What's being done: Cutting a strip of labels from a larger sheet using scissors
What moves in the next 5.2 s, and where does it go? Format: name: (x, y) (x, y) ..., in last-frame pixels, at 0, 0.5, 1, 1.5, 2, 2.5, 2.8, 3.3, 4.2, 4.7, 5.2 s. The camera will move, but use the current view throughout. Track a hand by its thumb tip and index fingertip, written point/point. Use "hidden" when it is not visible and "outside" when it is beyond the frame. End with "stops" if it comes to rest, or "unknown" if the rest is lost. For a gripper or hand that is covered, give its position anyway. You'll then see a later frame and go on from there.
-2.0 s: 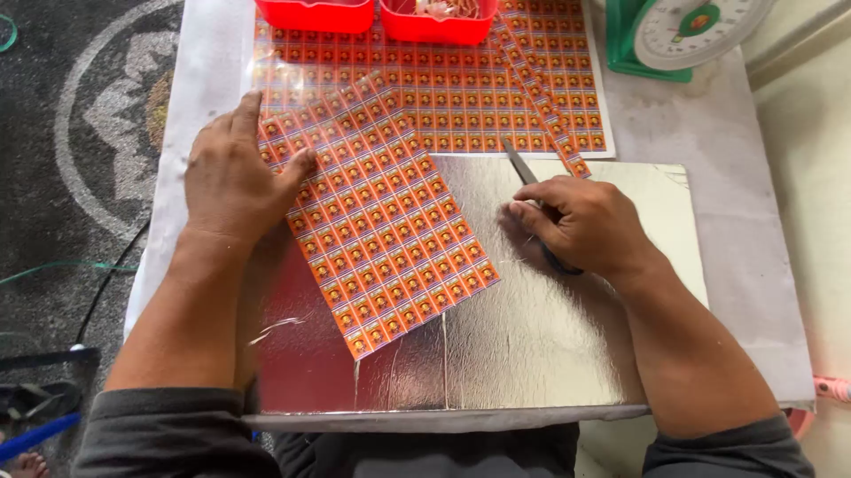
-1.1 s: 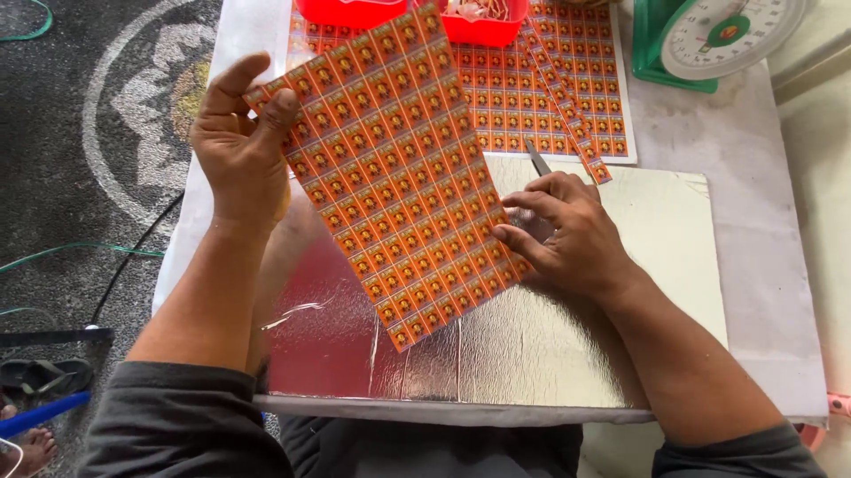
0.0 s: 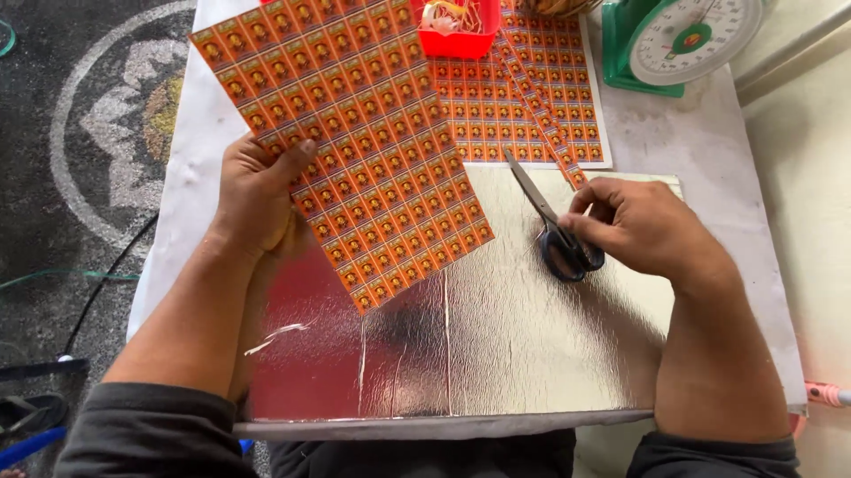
orange label sheet: (363, 153) (353, 151) (351, 148) (351, 146) (356, 150) (358, 147) (354, 142) (361, 136) (307, 112) (275, 100) (284, 98)
black-handled scissors: (551, 219) (547, 218) (559, 184) (546, 177) (541, 183) (535, 184) (535, 180) (536, 184) (529, 192) (512, 197) (500, 210)
left hand: (313, 141)/(313, 128) (303, 138)/(301, 118) (305, 132)/(299, 113) (299, 135)/(293, 121) (336, 140)/(326, 124) (336, 139)/(332, 125) (333, 134)/(331, 120) (346, 151)/(342, 124) (287, 122)/(275, 107) (242, 109)/(235, 104) (254, 99)/(248, 97)
right hand: (567, 223)/(577, 228) (561, 258)/(556, 227) (539, 230)/(538, 174) (510, 222)/(523, 178) (507, 224)/(521, 187) (502, 227)/(514, 190) (501, 229)/(511, 191) (505, 227)/(515, 189) (525, 233)/(512, 205) (529, 245)/(500, 211) (516, 261)/(488, 225)

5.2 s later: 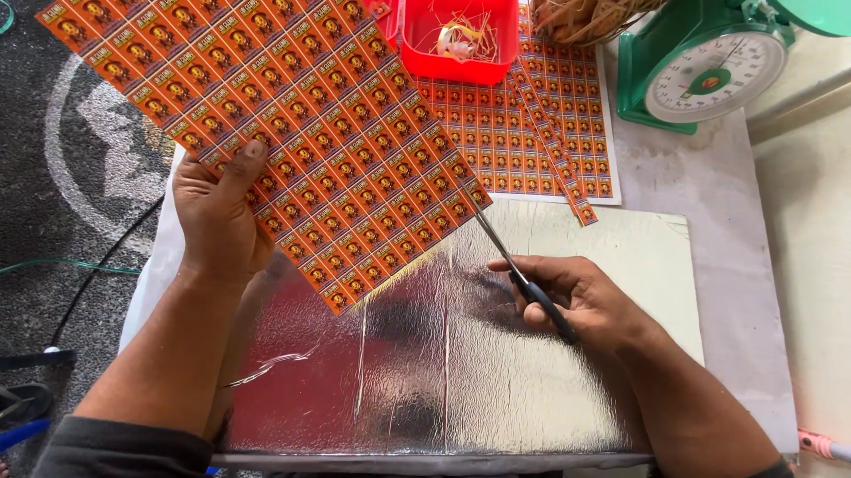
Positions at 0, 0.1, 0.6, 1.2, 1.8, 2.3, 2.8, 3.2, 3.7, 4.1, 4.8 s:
orange label sheet: (293, 135) (294, 138) (303, 142) stops
left hand: (261, 138)/(255, 134) (265, 133)/(256, 127) (272, 141)/(262, 132) (272, 136)/(262, 127) (278, 137)/(268, 130) (282, 139)/(271, 130) (285, 139)/(274, 130) (281, 140)/(271, 133) (283, 139)/(274, 129) (283, 141)/(272, 132) (279, 141)/(267, 131)

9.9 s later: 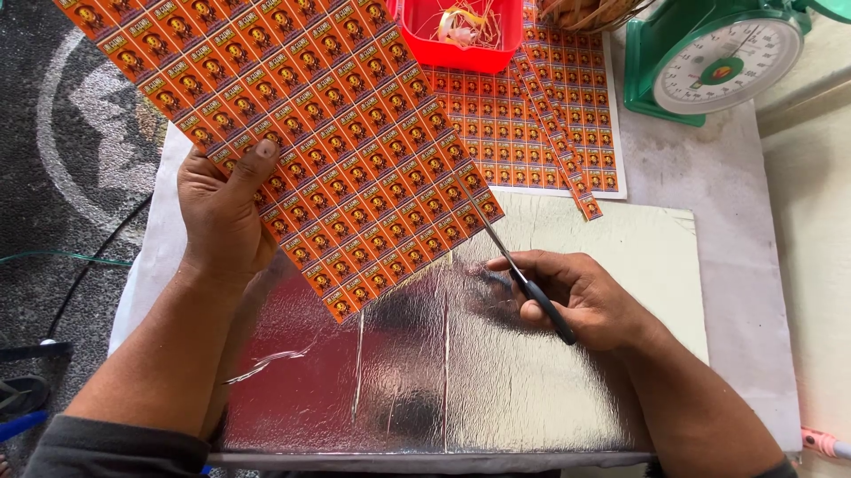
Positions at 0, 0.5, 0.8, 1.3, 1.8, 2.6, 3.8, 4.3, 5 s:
left hand: (275, 130)/(264, 124) (275, 129)/(264, 122) (275, 130)/(264, 124) (274, 130)/(263, 123) (274, 129)/(263, 124) (272, 130)/(263, 120) (275, 130)/(263, 121) (277, 131)/(265, 122) (311, 144)/(297, 129)

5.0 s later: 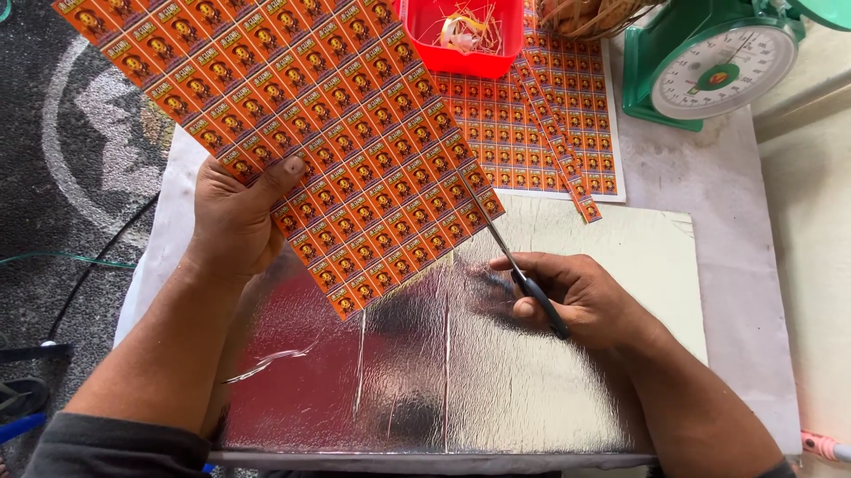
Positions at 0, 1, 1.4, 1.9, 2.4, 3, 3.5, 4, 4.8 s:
left hand: (315, 148)/(301, 133) (324, 160)/(303, 137) (332, 164)/(309, 133) (333, 170)/(307, 127) (334, 168)/(306, 129) (335, 172)/(311, 135) (334, 170)/(309, 132) (339, 173)/(305, 120) (342, 174)/(312, 128)

